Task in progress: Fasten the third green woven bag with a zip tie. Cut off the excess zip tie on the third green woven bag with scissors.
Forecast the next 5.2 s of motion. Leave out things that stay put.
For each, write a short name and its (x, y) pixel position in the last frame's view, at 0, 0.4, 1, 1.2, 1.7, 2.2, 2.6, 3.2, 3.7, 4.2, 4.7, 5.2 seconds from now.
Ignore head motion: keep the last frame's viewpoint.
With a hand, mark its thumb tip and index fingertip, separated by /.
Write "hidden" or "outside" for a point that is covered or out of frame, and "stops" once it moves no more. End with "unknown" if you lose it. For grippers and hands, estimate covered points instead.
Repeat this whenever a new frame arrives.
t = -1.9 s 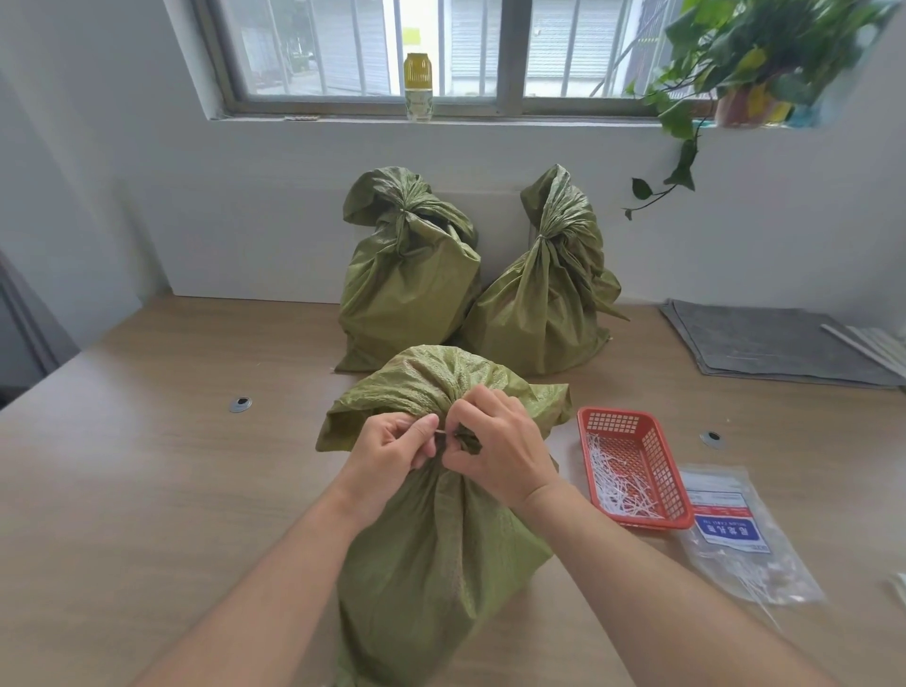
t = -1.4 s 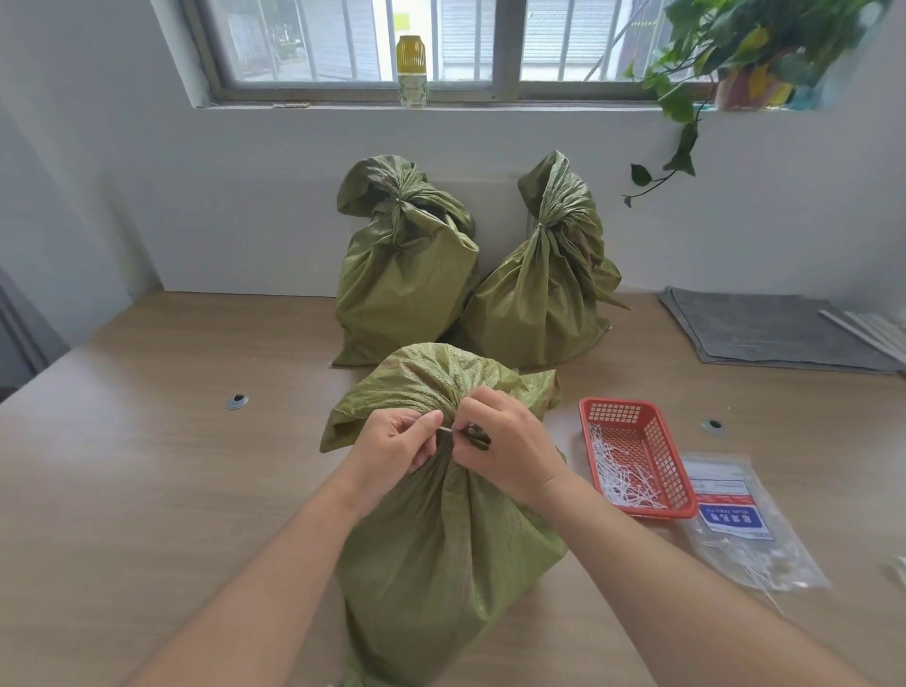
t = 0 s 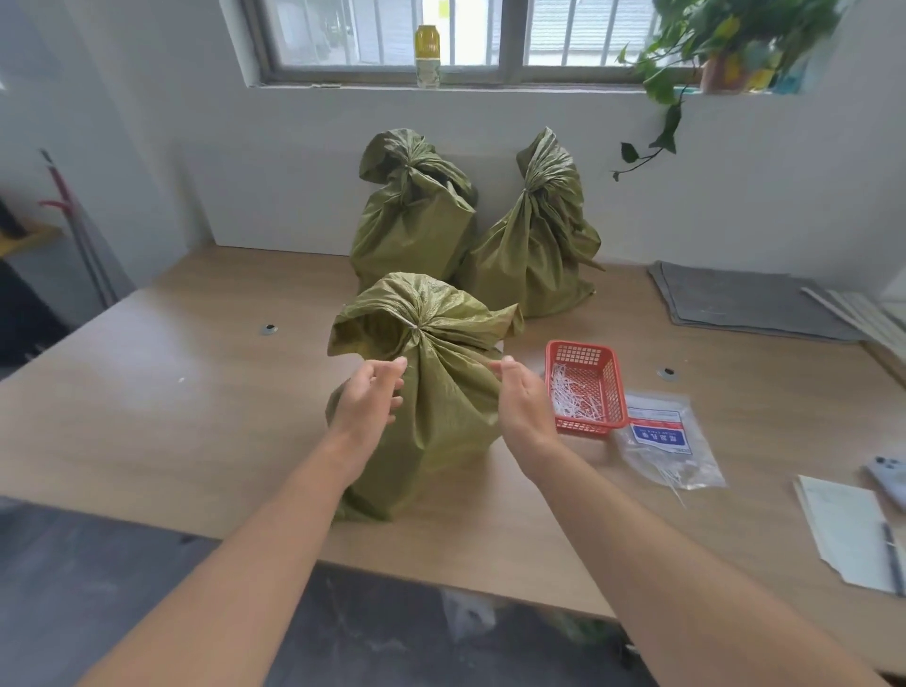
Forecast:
orange-handled scissors: hidden (601, 487) (601, 487) (601, 487) (584, 483) (587, 492) (587, 454) (589, 390) (511, 346) (477, 335) (463, 342) (456, 335)
left hand: (402, 354)/(404, 365) (481, 413)/(482, 419) (569, 459)/(563, 466) (573, 463)/(570, 469) (538, 475)/(544, 478) (545, 458)/(547, 460) (574, 425)/(566, 428) (537, 364)/(540, 359) (439, 321)/(442, 318) (401, 322)/(390, 313) (413, 305)/(409, 303) (418, 302)/(414, 297)
right hand: (507, 359)/(485, 364) (559, 435)/(537, 433) (607, 486)/(598, 485) (604, 491)/(597, 489) (580, 493)/(590, 488) (578, 494)/(584, 512) (580, 467)/(576, 464) (576, 394)/(578, 400) (501, 351)/(507, 358) (468, 333)/(477, 344) (470, 355)/(474, 340) (463, 345)/(464, 330)

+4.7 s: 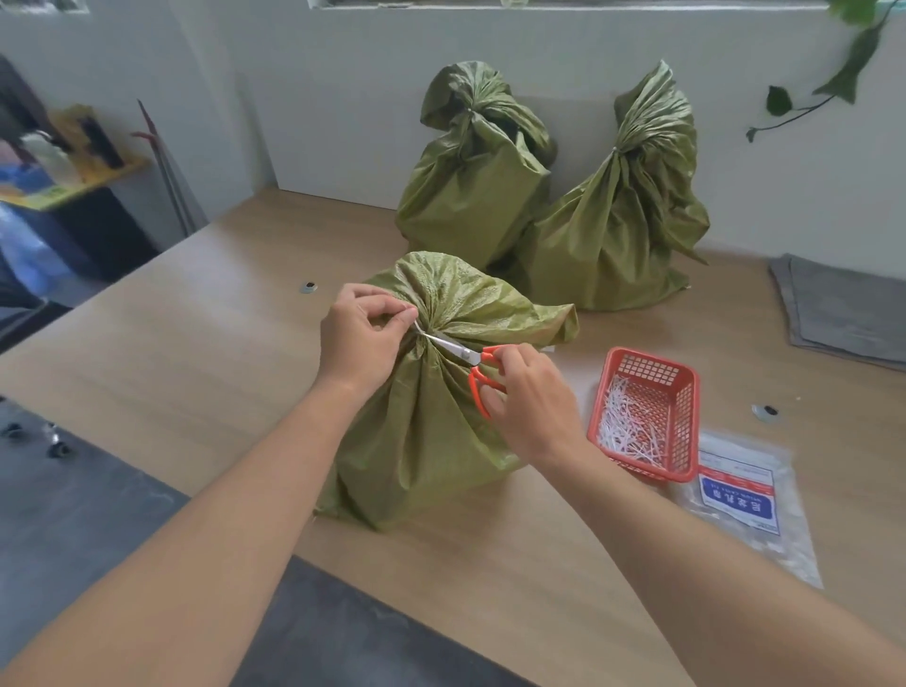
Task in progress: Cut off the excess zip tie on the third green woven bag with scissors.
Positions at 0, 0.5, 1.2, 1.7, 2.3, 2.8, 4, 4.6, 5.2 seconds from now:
orange-handled scissors: (478, 363) (471, 353) (475, 352) (499, 358) (601, 387) (683, 449) (634, 561) (629, 571) (629, 571)
white zip tie: (419, 327) (419, 324) (423, 321) (438, 310) (564, 354) (640, 399) hidden hidden hidden
left hand: (414, 310)/(410, 307) (421, 306)/(417, 300) (422, 303)/(418, 297) (430, 295)/(427, 293) (568, 343)/(562, 344) (655, 384)/(657, 393) (629, 412)/(644, 415) (650, 421)/(656, 430) (669, 347)/(678, 356)
right hand: (483, 383)/(493, 361) (476, 368)/(483, 347) (480, 368)/(485, 355) (497, 365)/(499, 375) (589, 394)/(590, 393) (679, 455)/(690, 459) (649, 573)/(651, 572) (667, 519)/(678, 535) (732, 401)/(707, 409)

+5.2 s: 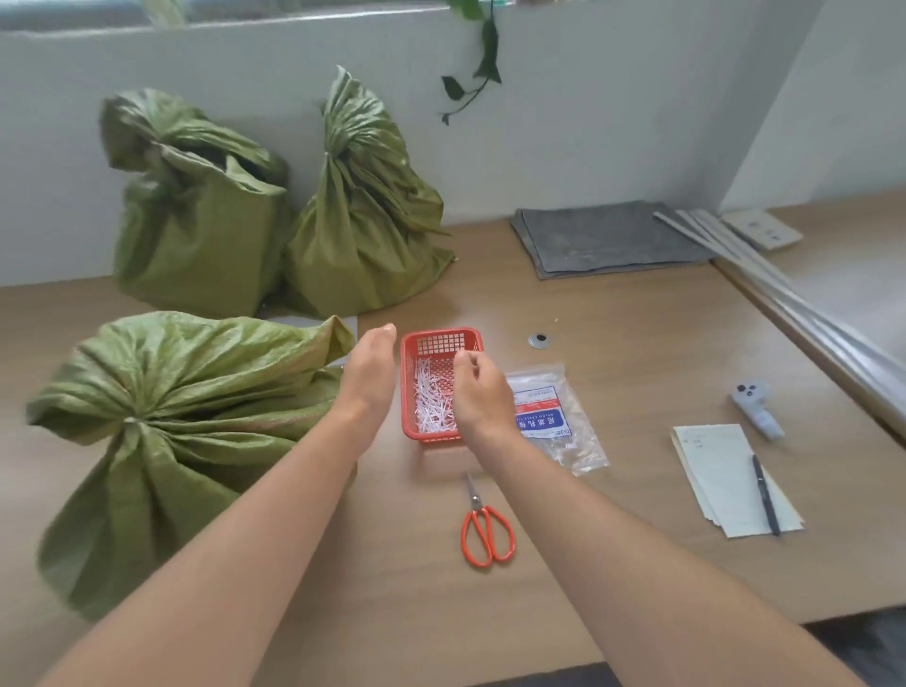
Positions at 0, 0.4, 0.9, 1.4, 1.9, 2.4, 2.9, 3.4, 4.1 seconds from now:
green woven bag: (177, 446) (177, 446) (177, 446) (177, 446) (220, 479) (149, 459) (0, 428) outside (126, 283)
left hand: (389, 328)/(406, 331) (212, 273)/(239, 271) outside/(20, 340) outside/(33, 364) outside/(77, 370) outside outside outside outside/(12, 157)
right hand: (463, 352)/(451, 366) (344, 276)/(334, 299) (154, 327)/(163, 371) (112, 365)/(160, 386) (112, 367)/(143, 400) outside/(11, 365) outside outside outside

